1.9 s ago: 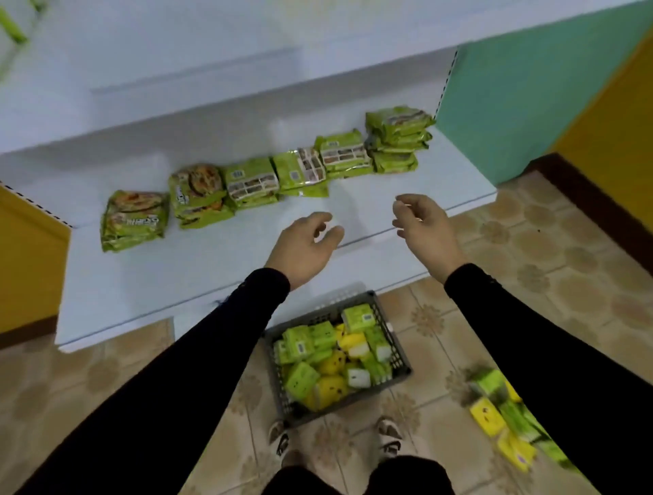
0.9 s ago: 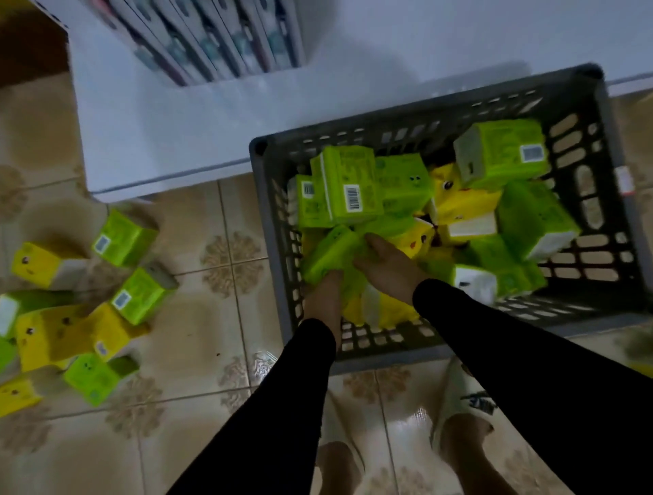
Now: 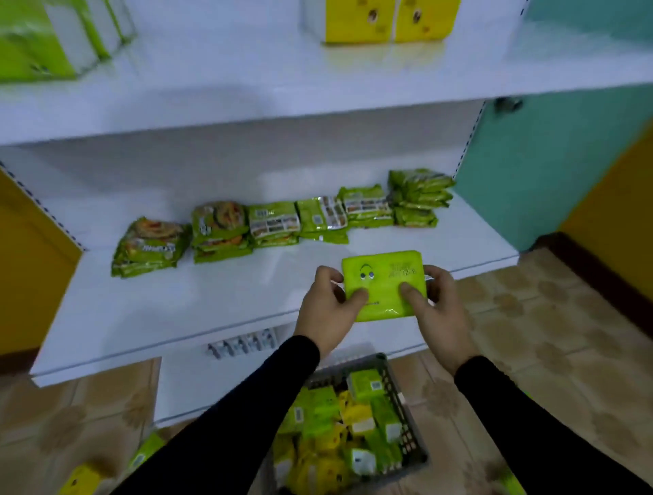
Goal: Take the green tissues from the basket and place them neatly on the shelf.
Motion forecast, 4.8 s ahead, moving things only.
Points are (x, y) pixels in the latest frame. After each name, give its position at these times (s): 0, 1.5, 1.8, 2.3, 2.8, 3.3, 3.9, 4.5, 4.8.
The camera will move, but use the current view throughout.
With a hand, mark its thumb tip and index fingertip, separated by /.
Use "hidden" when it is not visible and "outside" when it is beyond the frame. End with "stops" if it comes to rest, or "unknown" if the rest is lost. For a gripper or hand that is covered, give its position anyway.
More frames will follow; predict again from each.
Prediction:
green tissue pack: (384, 286) outside outside outside outside stops
left hand: (364, 287)/(344, 282) outside outside outside outside outside (269, 338)/(268, 333) (292, 408)/(279, 406) (300, 410)/(288, 409)
right hand: (403, 287)/(411, 273) outside outside outside outside outside (323, 322)/(322, 323) (312, 387)/(315, 385) (305, 385)/(314, 379)

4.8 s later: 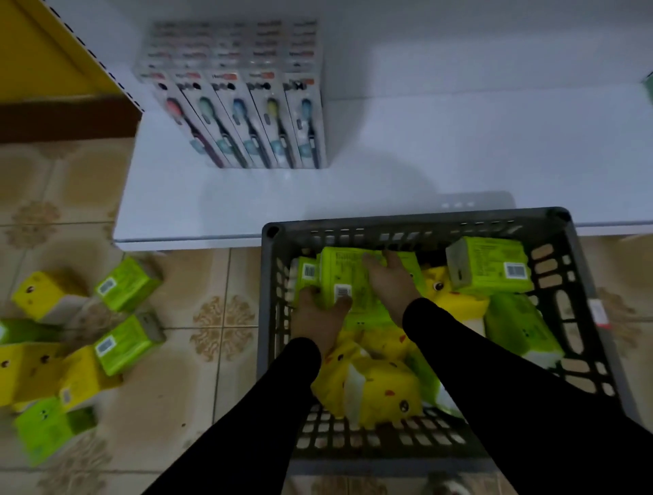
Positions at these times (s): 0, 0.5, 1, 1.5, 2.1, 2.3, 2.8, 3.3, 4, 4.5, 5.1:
green tissue pack: (347, 278) (561, 81) hidden hidden hidden hidden hidden hidden hidden hidden hidden
left hand: (347, 296)/(324, 286) (554, 166)/(473, 9) unknown
right hand: (365, 253)/(383, 246) outside unknown

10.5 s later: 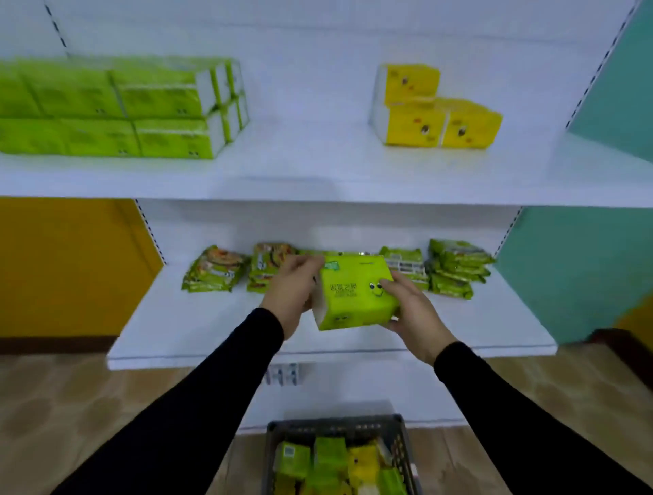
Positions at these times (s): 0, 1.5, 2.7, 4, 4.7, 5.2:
green tissue pack: (354, 291) (270, 95) (265, 85) stops
green tissue pack: (391, 482) (391, 482) (391, 482) (391, 482) (395, 470) (424, 373)
left hand: (326, 258)/(324, 264) (267, 102)/(262, 96) (266, 67)/(263, 69) (389, 459)/(378, 455) (394, 446)/(386, 441) (413, 349)/(411, 352)
right hand: (380, 282)/(378, 269) (288, 98)/(293, 93) (349, 71)/(322, 91) (409, 488)/outside (410, 472)/(404, 478) (453, 371)/(443, 370)

